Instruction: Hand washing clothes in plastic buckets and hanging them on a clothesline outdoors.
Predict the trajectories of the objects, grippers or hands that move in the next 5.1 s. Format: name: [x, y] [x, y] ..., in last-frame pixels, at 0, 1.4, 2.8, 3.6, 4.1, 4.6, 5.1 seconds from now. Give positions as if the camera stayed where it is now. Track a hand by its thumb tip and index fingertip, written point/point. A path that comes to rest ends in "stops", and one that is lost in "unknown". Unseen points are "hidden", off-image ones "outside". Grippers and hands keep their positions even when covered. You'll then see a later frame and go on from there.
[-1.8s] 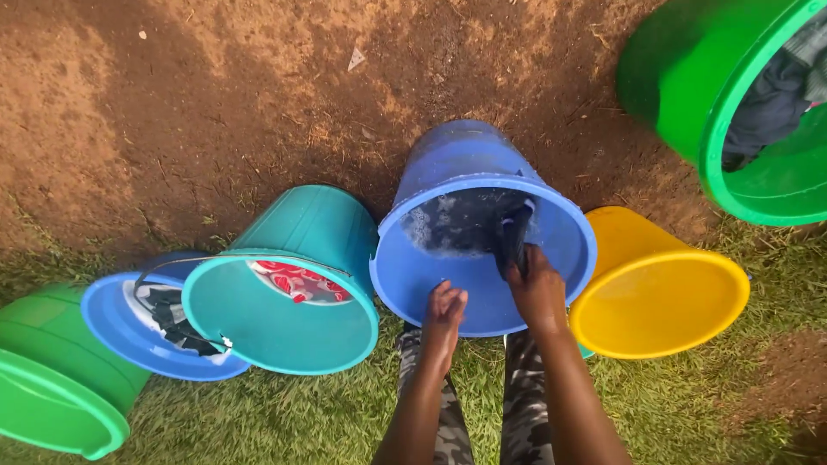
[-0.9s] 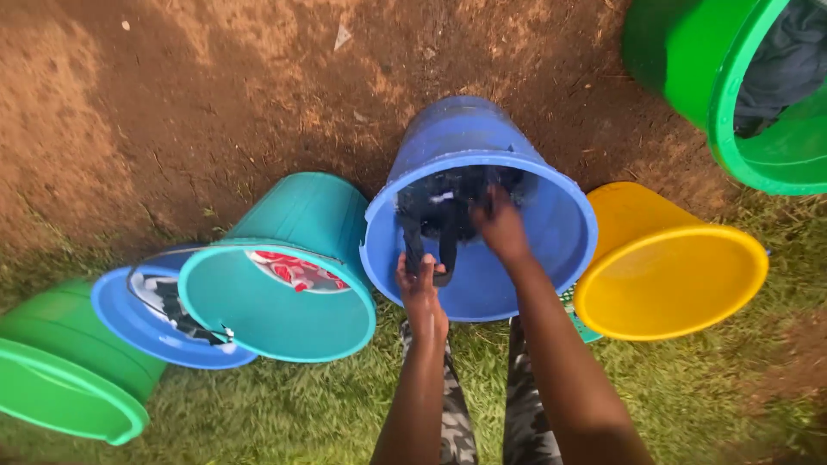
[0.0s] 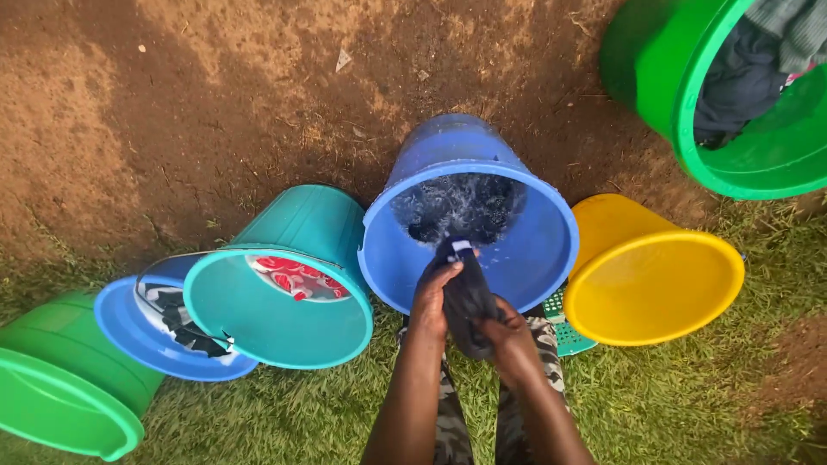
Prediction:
dark navy garment with white label: [467, 297] outside outside outside hidden hidden hidden
black and white patterned garment: hidden hidden [431, 283] [733, 59] stops
dark grey garment: hidden hidden hidden hidden [447, 238] [453, 269] [455, 215]
left hand: [449, 270]/[465, 263] [479, 296]/[461, 276] [454, 293]/[455, 291] [427, 270]/[435, 259] [420, 273]/[421, 268] [436, 287]/[445, 277] [442, 283]/[427, 258]
right hand: [480, 316]/[477, 291] [665, 190]/[711, 163] [415, 299]/[409, 292] [643, 182]/[682, 152] [451, 261]/[452, 241] [498, 280]/[490, 270] [459, 203]/[481, 172]

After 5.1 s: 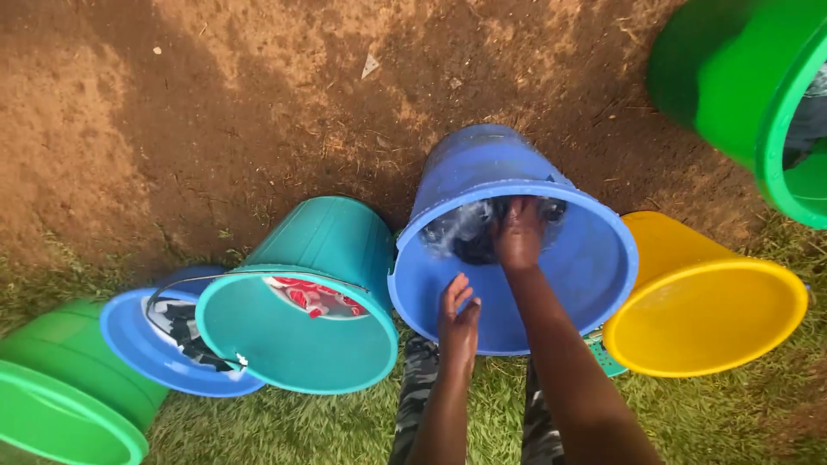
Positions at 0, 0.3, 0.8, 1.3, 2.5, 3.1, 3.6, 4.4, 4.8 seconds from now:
dark grey garment: [491, 232] [485, 244] [512, 317] [503, 320] [820, 108] stops
blue and black garment: hidden hidden hidden hidden [452, 236] [489, 331] [490, 259] [492, 301] [493, 295]
left hand: [481, 308]/[463, 281] [486, 298]/[486, 293] [480, 305]/[483, 289] [528, 327]/[527, 304] [457, 300]/[441, 289] [464, 291]/[476, 283] [478, 307]/[470, 287] [468, 299]/[477, 277] [515, 329]/[502, 290]
right hand: [495, 219]/[520, 187] [491, 265]/[511, 231] [563, 279]/[521, 238] [488, 336]/[482, 303] [426, 236]/[467, 200] [507, 439]/[495, 420] [524, 282]/[514, 264] [490, 362]/[491, 318] [489, 285]/[487, 241]

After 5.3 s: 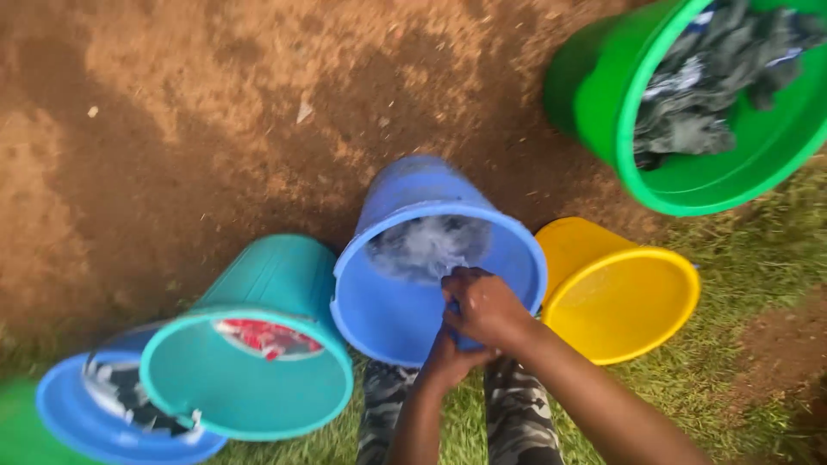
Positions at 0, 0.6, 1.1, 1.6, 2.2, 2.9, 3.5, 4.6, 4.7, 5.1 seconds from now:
blue and black garment: [463, 329] [725, 113] stops
black garment: hidden hidden [461, 250] [430, 237] [413, 320] [423, 306] [707, 202] [720, 57] stops
small grey sock: hidden hidden hidden hidden hidden hidden hidden [423, 309] [429, 307] [558, 279]
left hand: [498, 348]/[474, 305] [407, 302]/[397, 292] [405, 307]/[400, 297] [411, 314]/[404, 305] [406, 307]/[421, 298] [405, 299]/[421, 303] [456, 292]/[448, 275] [412, 298]/[426, 292] [411, 305]/[424, 303] [474, 302]/[489, 287]
right hand: [458, 318]/[461, 302] [425, 261]/[409, 220] [441, 277]/[444, 274] [421, 257]/[427, 244] [431, 373]/[423, 353] [411, 304]/[421, 296] [653, 226]/[692, 202] [425, 303]/[417, 288] [424, 312]/[414, 310] [564, 273]/[552, 280]

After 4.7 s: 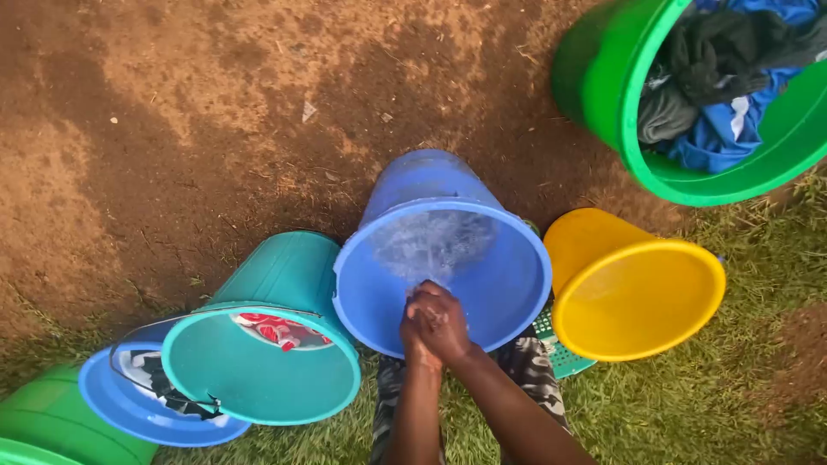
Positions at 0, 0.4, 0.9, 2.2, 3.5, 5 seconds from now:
small grey sock: [424, 307] [550, 281] outside hidden hidden hidden
red garment: [275, 331] [275, 331] [275, 331] [275, 331] [263, 400] [276, 338]
left hand: [412, 304]/[425, 303] [471, 303]/[488, 287] [502, 288]/[486, 271] [719, 188]/[733, 149] [244, 455]/[232, 436] [266, 379]/[262, 363]
right hand: [419, 313]/[409, 310] [559, 274]/[547, 281] [626, 108]/[708, 15] [636, 115]/[666, 67] [271, 380]/[269, 354] [270, 322]/[284, 296]

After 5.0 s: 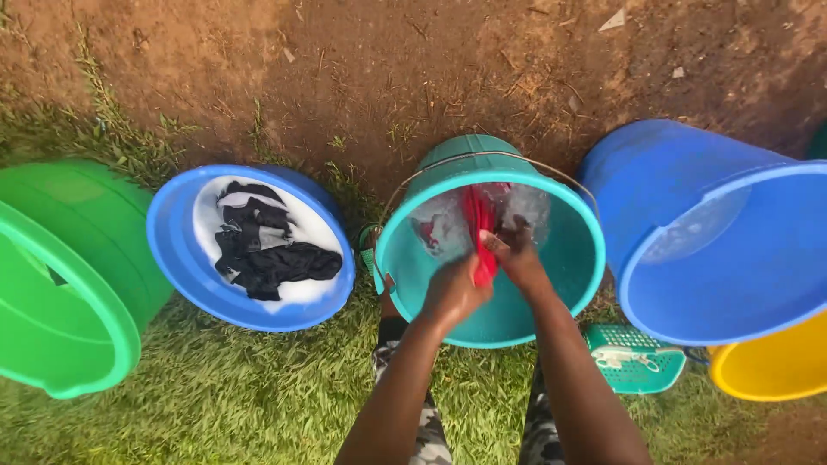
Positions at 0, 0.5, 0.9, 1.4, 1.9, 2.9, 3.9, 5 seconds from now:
red garment: [482, 239] [491, 274] [521, 305] [522, 358] [532, 319] [696, 221] stops
red garment with white print: hidden hidden hidden hidden hidden [441, 316] [508, 278] hidden
red garment: hidden hidden hidden hidden hidden hidden [448, 200] [433, 225]
left hand: [481, 278]/[475, 259] [462, 258]/[498, 261] [512, 333]/[518, 297] [529, 383]/[525, 333] [542, 320]/[529, 287] [414, 281]/[447, 260] [493, 285]/[485, 298] [438, 258]/[443, 256]
right hand: [497, 219]/[522, 198] [493, 326]/[494, 281] [579, 296]/[531, 255] [507, 353]/[473, 302] [517, 285]/[524, 277] [474, 379]/[446, 337] [498, 269]/[492, 279] [457, 237]/[469, 231]

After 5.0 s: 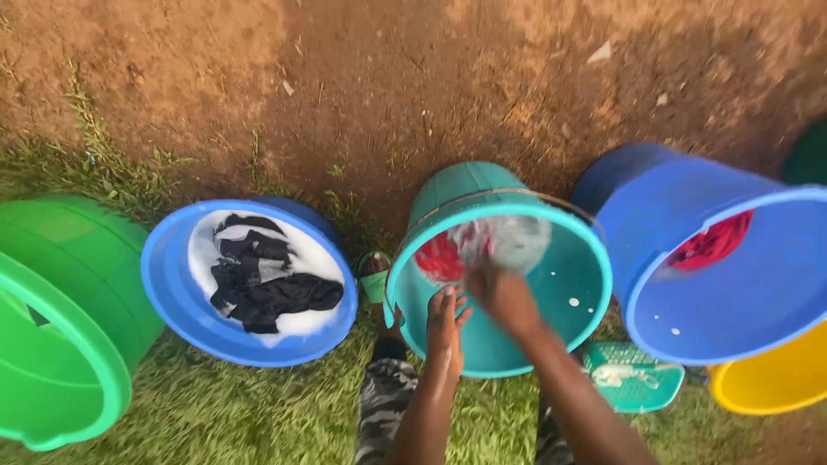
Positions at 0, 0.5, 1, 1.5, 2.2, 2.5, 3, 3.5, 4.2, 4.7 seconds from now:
red garment: [446, 253] [492, 266] [473, 256] [527, 292] [526, 340] [578, 363] [731, 236] stops
red garment: hidden hidden hidden hidden [508, 258] [508, 258] [496, 231] [475, 292] [454, 251] [468, 289]
left hand: [450, 286]/[453, 282] [475, 286]/[465, 262] [442, 281]/[439, 260] [481, 288]/[489, 269] [532, 338]/[520, 316] [568, 342]/[549, 313] [467, 303]/[446, 285] [474, 285]/[486, 282] [426, 292]/[424, 274] [442, 280]/[461, 271]
right hand: [468, 264]/[479, 257] [533, 264]/[540, 273] [472, 205]/[469, 213] [510, 329]/[513, 289] [480, 318]/[478, 304] [534, 313]/[544, 308] [477, 274]/[483, 242] [459, 360]/[456, 346] [469, 257]/[484, 237] [482, 350]/[489, 312]

